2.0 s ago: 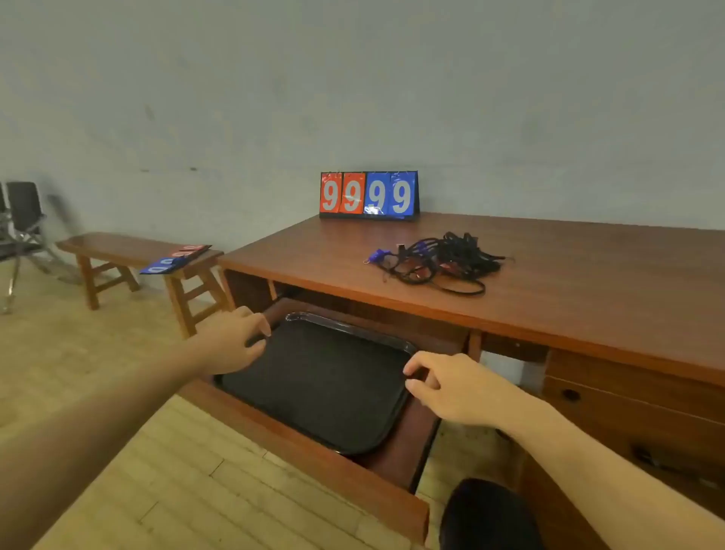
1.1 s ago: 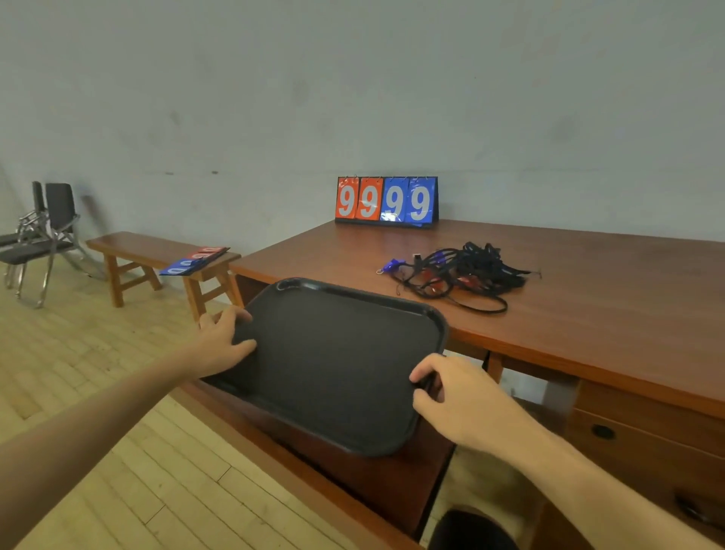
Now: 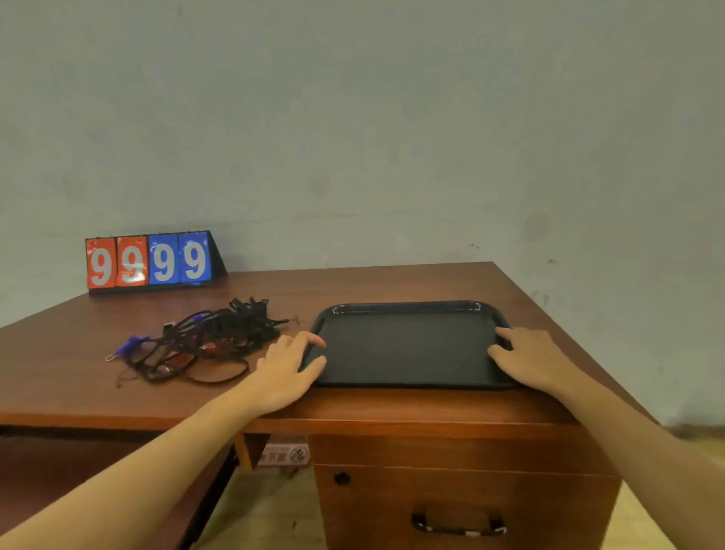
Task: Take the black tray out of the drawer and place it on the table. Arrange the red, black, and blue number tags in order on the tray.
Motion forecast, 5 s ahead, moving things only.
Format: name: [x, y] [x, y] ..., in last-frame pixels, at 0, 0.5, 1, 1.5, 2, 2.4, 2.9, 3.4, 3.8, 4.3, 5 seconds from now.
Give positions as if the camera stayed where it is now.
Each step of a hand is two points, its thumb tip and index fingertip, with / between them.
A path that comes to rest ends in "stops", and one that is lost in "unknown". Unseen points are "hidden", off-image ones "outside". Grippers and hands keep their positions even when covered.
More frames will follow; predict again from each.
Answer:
red whistle with ring: [176, 363] [176, 363] [176, 363] [176, 363] [176, 363] [183, 359] [171, 354] [158, 348] [195, 296] [344, 286] [347, 296]
red whistle with ring: [215, 348] [215, 348] [215, 348] [215, 348] [214, 351] [226, 309] [226, 298] [234, 300] [353, 292] [369, 294] [364, 293]
left hand: [322, 356]/[324, 345] [320, 338]/[317, 331] [139, 352]/[141, 341] [169, 348]/[171, 343] [167, 343]/[177, 344] [182, 343]/[186, 344] [194, 350]/[190, 350] [172, 350]/[169, 336] [197, 298]/[205, 289] [351, 292]/[347, 288] [354, 293]/[352, 283]
right hand: [490, 344]/[493, 336] [503, 316]/[491, 326] [276, 354]/[272, 352] [208, 338]/[195, 331] [205, 354]/[211, 339] [220, 312]/[222, 303] [219, 301]/[222, 297] [223, 301]/[228, 299] [347, 293]/[349, 296] [368, 304]/[376, 296] [360, 303]/[368, 294]

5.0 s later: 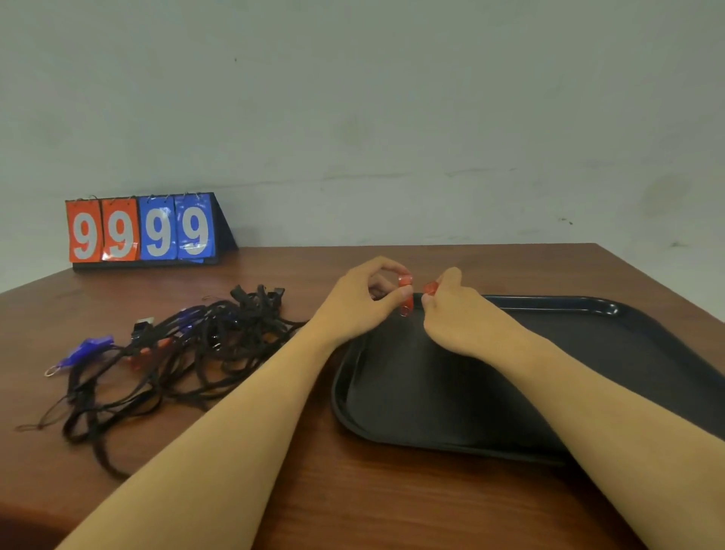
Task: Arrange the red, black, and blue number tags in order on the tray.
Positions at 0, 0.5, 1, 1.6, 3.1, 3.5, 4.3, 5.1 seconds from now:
red whistle with ring: [431, 289] [430, 289] [428, 288] [428, 295] [425, 309] stops
red whistle with ring: [149, 352] [149, 352] [149, 352] [149, 352] [149, 352] [149, 352] [149, 352] [165, 363]
left hand: [413, 288]/[410, 272] [409, 290]/[407, 282] [408, 290]/[408, 281] [368, 270]/[377, 275] [141, 326]/[143, 317] [163, 359]/[167, 335] [131, 334]/[157, 341] [160, 351]/[166, 357]
right hand: [423, 305]/[435, 290] [421, 302]/[436, 289] [419, 293]/[433, 287] [418, 280]/[423, 298] [303, 333]/[310, 330] [303, 336]/[306, 339] [258, 312]/[252, 278] [257, 337]/[258, 317]

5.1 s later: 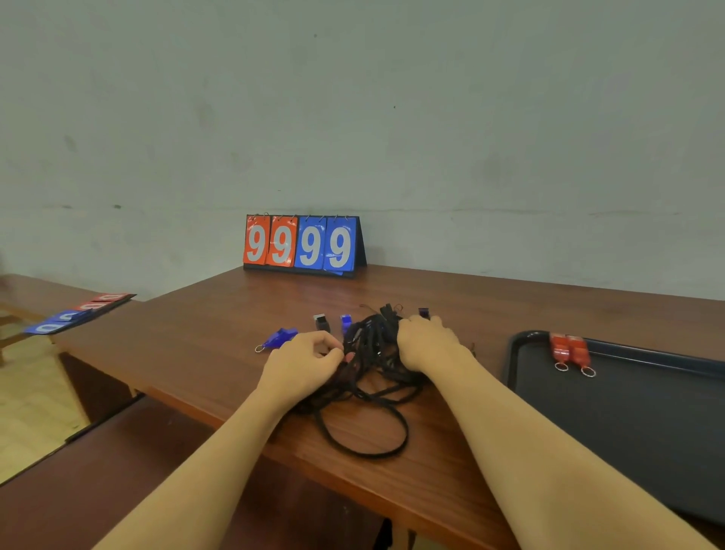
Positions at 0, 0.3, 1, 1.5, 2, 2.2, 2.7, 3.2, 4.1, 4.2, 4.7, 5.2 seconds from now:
red whistle with ring: [346, 359] [347, 359] [349, 359] [375, 328] [504, 271] [621, 273] [663, 314] [688, 326] outside outside [702, 363] [700, 361]
black whistle with ring: [424, 314] [435, 305] [476, 270] [658, 330] outside outside outside outside outside outside [724, 340] [715, 346]
left hand: [342, 349]/[342, 354] [346, 339]/[340, 334] [367, 362]/[352, 361] [370, 336]/[363, 325] [471, 270]/[459, 268] [563, 261]/[549, 269] [612, 323]/[601, 313] [642, 345]/[606, 340] [648, 361]/[634, 326] [651, 366]/[634, 331] [636, 361]/[611, 329] [619, 363]/[602, 333]
right hand: [407, 351]/[404, 333] [410, 329]/[416, 296] [455, 261]/[448, 262] [609, 326]/[598, 316] [641, 326]/[631, 316] [642, 319]/[630, 314] [682, 336]/[664, 324] [666, 335]/[644, 306] [658, 342]/[638, 318] [658, 342]/[639, 318] [662, 345]/[639, 319] [662, 358]/[633, 323]

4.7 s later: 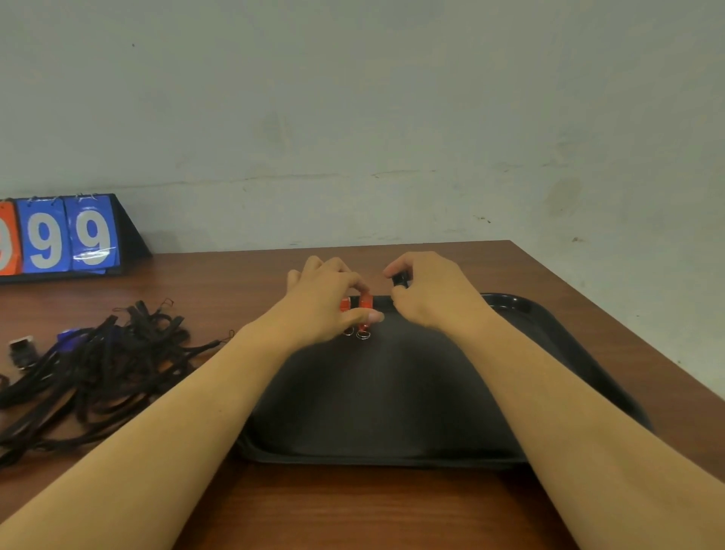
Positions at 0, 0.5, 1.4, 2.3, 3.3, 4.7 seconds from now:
black whistle with ring: [402, 279] [398, 287] [371, 312] stops
blue whistle with ring: [69, 340] [69, 340] [69, 340] [69, 340] hidden [116, 352]
left hand: [383, 311]/[369, 284] [372, 315]/[364, 288] [320, 275]/[329, 282] [270, 260]/[280, 264] [82, 333]/[56, 336] outside
right hand: [398, 291]/[383, 269] [399, 303]/[380, 274] [396, 320]/[375, 274] [316, 322]/[302, 298] [282, 344]/[254, 338] [87, 371]/[97, 360]

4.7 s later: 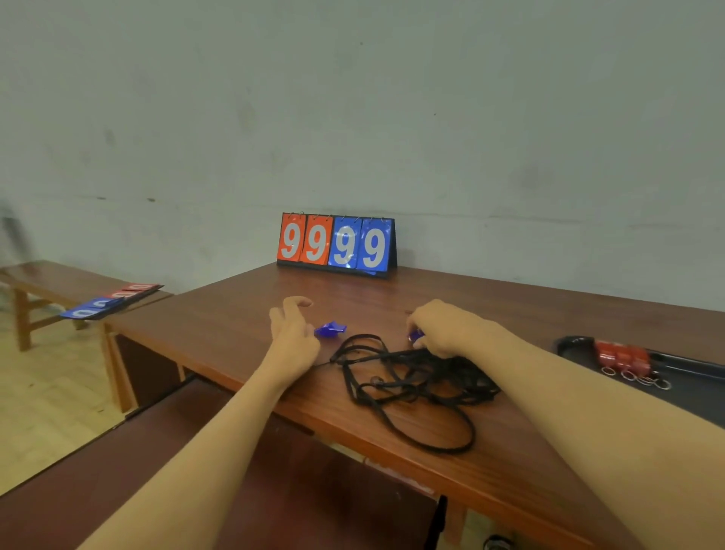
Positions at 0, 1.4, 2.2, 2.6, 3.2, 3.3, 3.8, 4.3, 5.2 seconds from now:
black whistle with ring: hidden [717, 356] [708, 363] [715, 368] [713, 362] [707, 366] [697, 373] [687, 366] [681, 365]
blue whistle with ring: [416, 337] [715, 362] [719, 370] [724, 368] [713, 345] [713, 346] [718, 365] [723, 371] [699, 370]
left hand: [309, 331]/[312, 302] [718, 350]/[706, 335] [708, 360]/[707, 342] [718, 364]/[703, 345] [707, 358]/[702, 340] [707, 361]/[700, 343] [704, 360]/[687, 342] [691, 370]/[687, 342] [689, 366]/[687, 345]
right hand: [414, 345]/[413, 340] [710, 367]/[717, 365] [711, 375]/outside [714, 370]/outside [706, 346]/[708, 353] [706, 346]/[708, 353] [708, 369]/outside [709, 372]/outside [703, 373]/[710, 358]

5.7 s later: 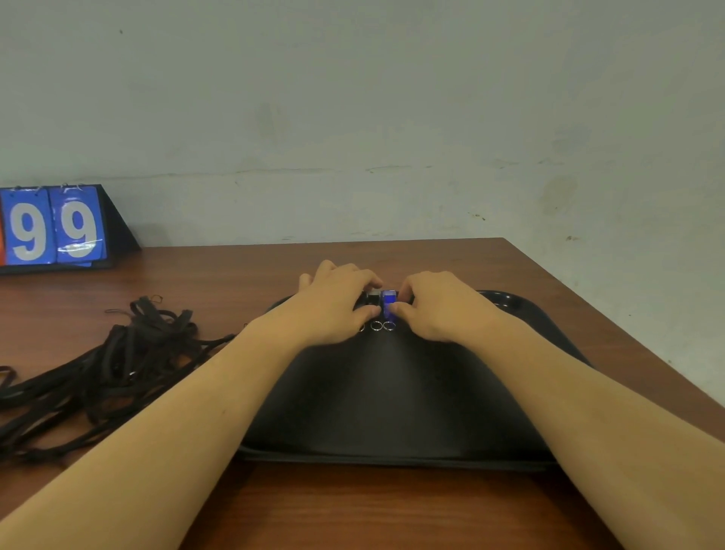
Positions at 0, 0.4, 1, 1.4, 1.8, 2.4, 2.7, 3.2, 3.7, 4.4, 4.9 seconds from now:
blue whistle with ring: hidden hidden hidden hidden hidden hidden [131, 355] [107, 360] [99, 338] [113, 320] [138, 291]
bundle of black lanyards: [111, 369] [111, 369] [111, 369] [111, 369] [111, 369] [92, 402] [100, 398] [72, 409] [64, 411] [66, 413] [78, 407]
left hand: [378, 303]/[383, 278] [338, 257]/[349, 250] outside outside outside outside outside outside outside stops
right hand: [389, 304]/[399, 306] [370, 274]/[382, 274] [240, 413]/[227, 392] [262, 394]/[247, 376] [82, 403]/[96, 381] [80, 367]/[99, 336] [128, 356]/[138, 330] [83, 374]/[86, 347] [92, 350]/[102, 329] [60, 341]/[126, 325] [115, 292]/[142, 308]

